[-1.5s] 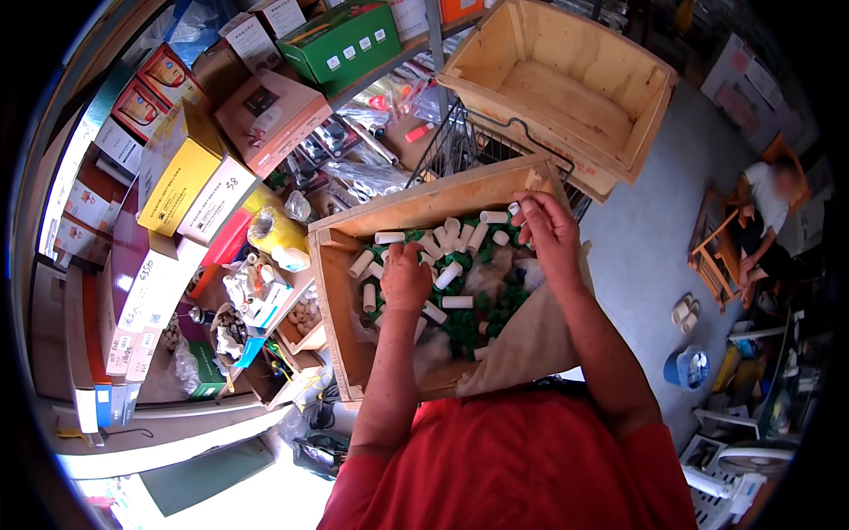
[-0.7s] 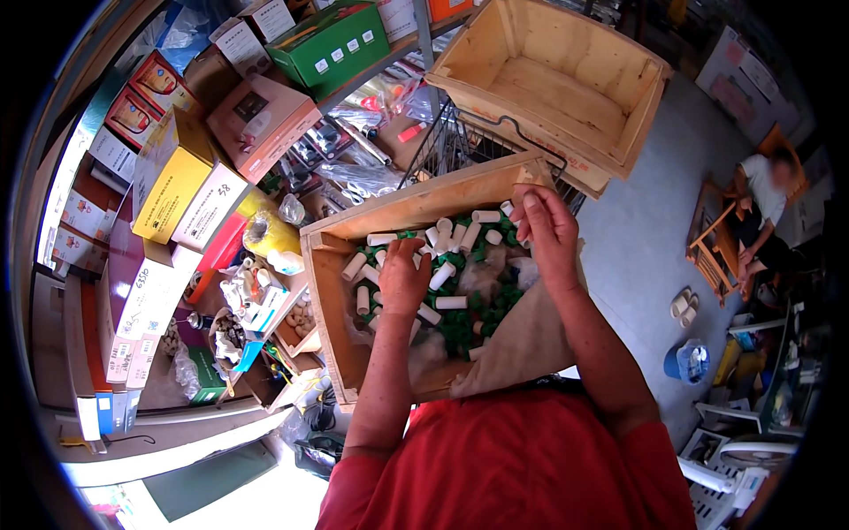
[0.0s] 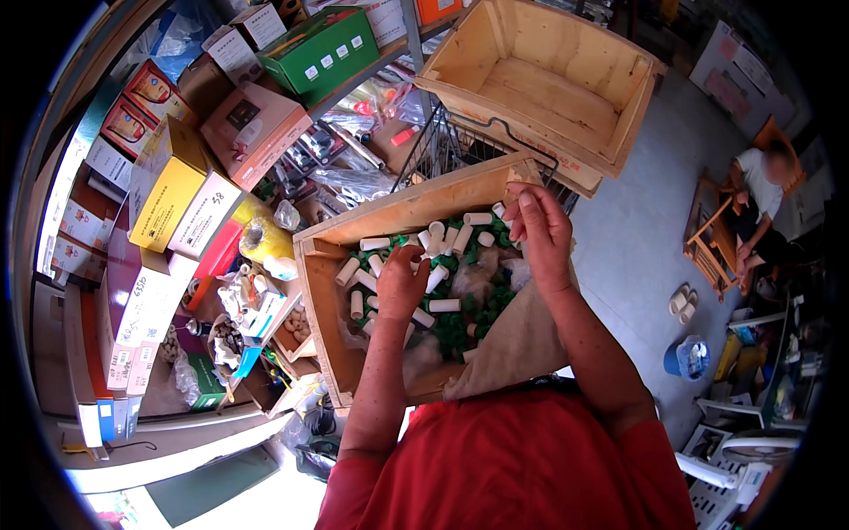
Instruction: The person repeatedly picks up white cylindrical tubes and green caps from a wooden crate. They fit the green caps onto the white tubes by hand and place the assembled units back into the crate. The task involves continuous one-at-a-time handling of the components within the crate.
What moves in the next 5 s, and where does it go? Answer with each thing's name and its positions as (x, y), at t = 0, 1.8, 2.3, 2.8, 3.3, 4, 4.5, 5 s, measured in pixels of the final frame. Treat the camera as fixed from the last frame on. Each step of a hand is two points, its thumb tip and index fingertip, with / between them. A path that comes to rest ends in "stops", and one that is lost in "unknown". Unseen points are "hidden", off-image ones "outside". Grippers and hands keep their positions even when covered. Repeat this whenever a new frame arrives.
left hand: (426, 261)/(420, 253) (434, 265)/(429, 256) (435, 266)/(431, 257) (435, 266)/(431, 258) (453, 272)/(450, 261) (514, 249)/(514, 237) (517, 244)/(514, 236) (506, 248)/(504, 235)

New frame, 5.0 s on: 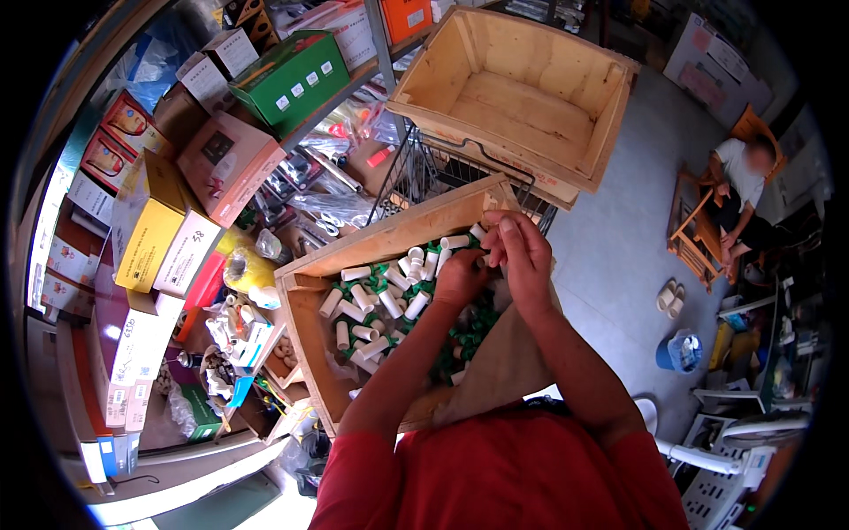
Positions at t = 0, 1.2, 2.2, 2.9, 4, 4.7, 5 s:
left hand: (487, 269)/(484, 255) (496, 264)/(495, 260) (506, 258)/(499, 256) (506, 256)/(497, 253) (447, 283)/(448, 283) (433, 282)/(437, 280) (432, 275)/(438, 276)
right hand: (509, 221)/(490, 217) (510, 221)/(489, 218) (501, 229)/(485, 223) (500, 228)/(486, 223) (483, 245)/(475, 231) (447, 287)/(442, 269) (446, 279)/(446, 269)

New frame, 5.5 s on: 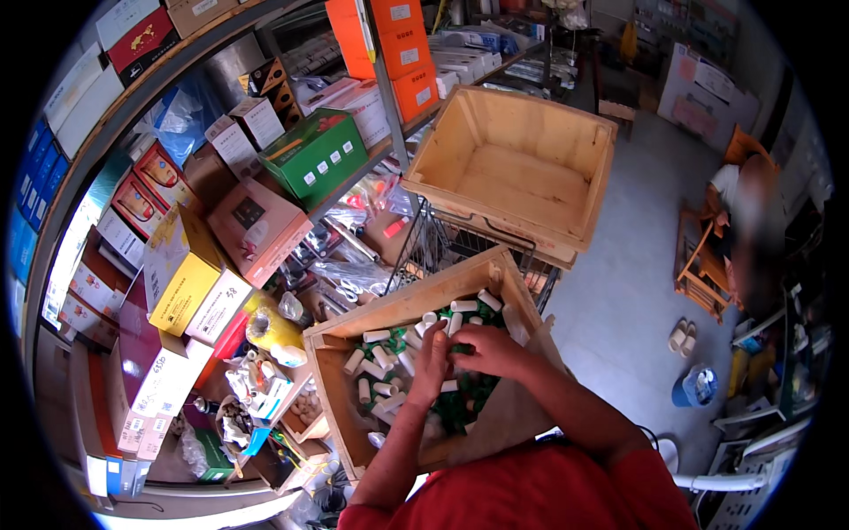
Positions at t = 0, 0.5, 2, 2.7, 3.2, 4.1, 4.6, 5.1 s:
green plastic cap: (459, 348) (464, 343) (461, 320) stops
left hand: (440, 333)/(446, 324) (446, 336)/(454, 327) (454, 345)/(448, 327) (454, 345)/(449, 329) (457, 347)/(453, 329) (456, 347)/(452, 331) stops
right hand: (453, 360)/(455, 346) (457, 356)/(457, 341) (466, 328)/(460, 306) (465, 336)/(459, 318) (463, 333)/(463, 324) (463, 335)/(463, 325) (461, 332)/(468, 329) (464, 336)/(458, 315)

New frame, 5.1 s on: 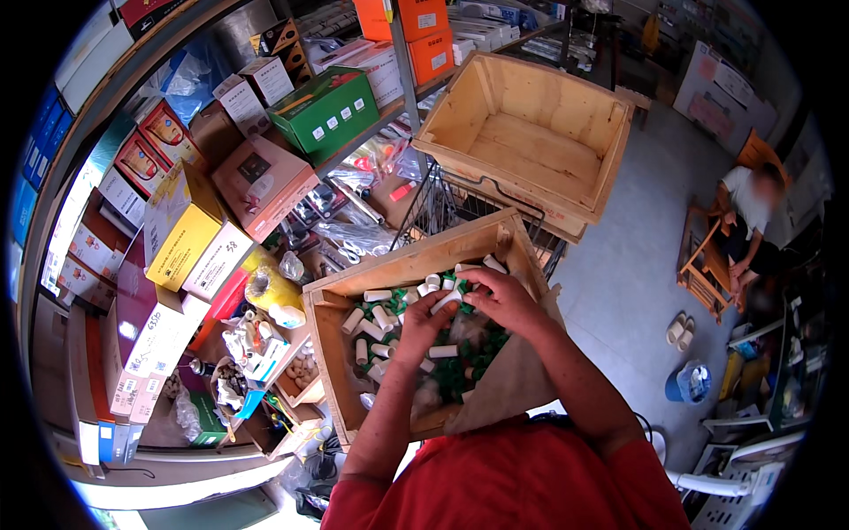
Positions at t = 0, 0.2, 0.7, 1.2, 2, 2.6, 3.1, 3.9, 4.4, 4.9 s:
right hand: (467, 300)/(462, 277) (469, 297)/(462, 277) (468, 298)/(462, 285) (468, 296)/(466, 289) (468, 297)/(466, 290) (467, 298)/(467, 291) (468, 298)/(467, 291) (469, 300)/(468, 291) (469, 300)/(469, 293) (489, 260)/(486, 245)

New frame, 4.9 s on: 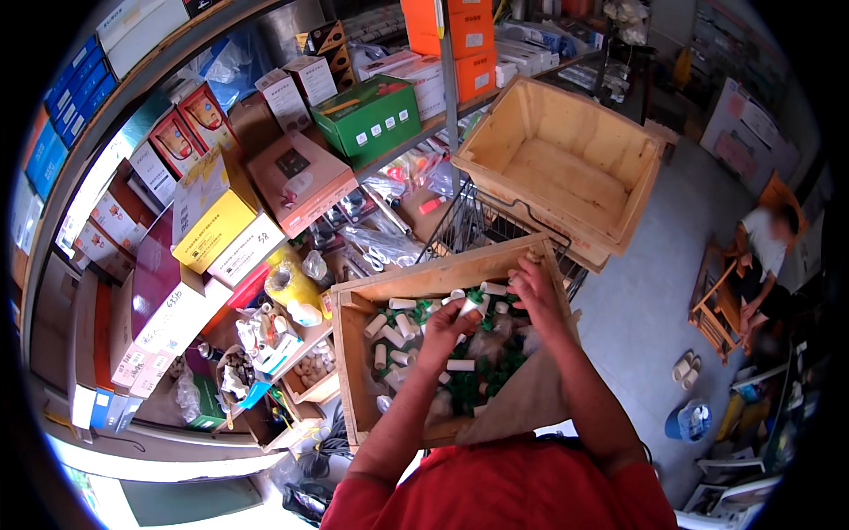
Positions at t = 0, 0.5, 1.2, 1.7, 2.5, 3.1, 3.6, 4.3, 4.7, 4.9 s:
white cylindrical tube: (467, 309) (482, 316) (481, 322) (483, 324) (481, 320) (482, 324) (483, 324) (478, 322) stops
left hand: (473, 313)/(474, 304) (485, 321)/(489, 315) (490, 332)/(483, 315) (490, 335)/(484, 319) (486, 331)/(479, 315) (488, 334)/(484, 319) (488, 332)/(483, 318) stops
right hand: (517, 281)/(515, 266) (494, 307)/(492, 298) (493, 313)/(495, 306) (493, 316)/(498, 313) (492, 313)/(491, 295) (490, 323)/(494, 314) (490, 320)/(493, 306) (489, 325)/(493, 313) (492, 312)/(503, 310) (491, 313)/(493, 301)

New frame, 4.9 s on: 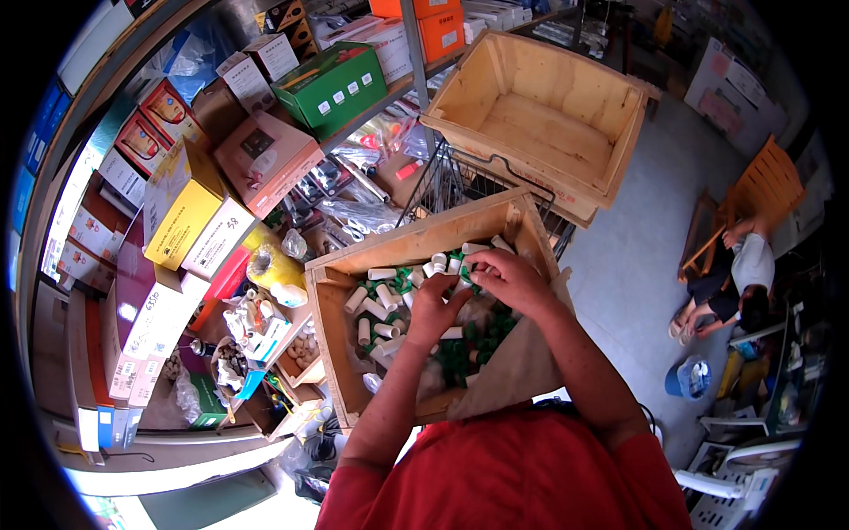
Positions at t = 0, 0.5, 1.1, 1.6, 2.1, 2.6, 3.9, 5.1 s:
white cylindrical tube: (459, 288) (464, 288) (444, 273) (437, 273) hidden hidden hidden hidden
green plastic cap: (466, 272) (472, 276) (439, 265) hidden hidden hidden hidden hidden
left hand: (470, 296)/(461, 282) (470, 295)/(462, 280) (454, 280)/(446, 275) (440, 284)/(429, 266) (420, 284)/(413, 272) (486, 277)/(490, 259) (492, 274)/(492, 254) (435, 294)/(435, 264)
right hand: (475, 276)/(475, 263) (474, 282)/(481, 275) (481, 259)/(484, 251) (484, 255)/(485, 250) (503, 238)/(494, 237) (557, 221)/(533, 220) unknown

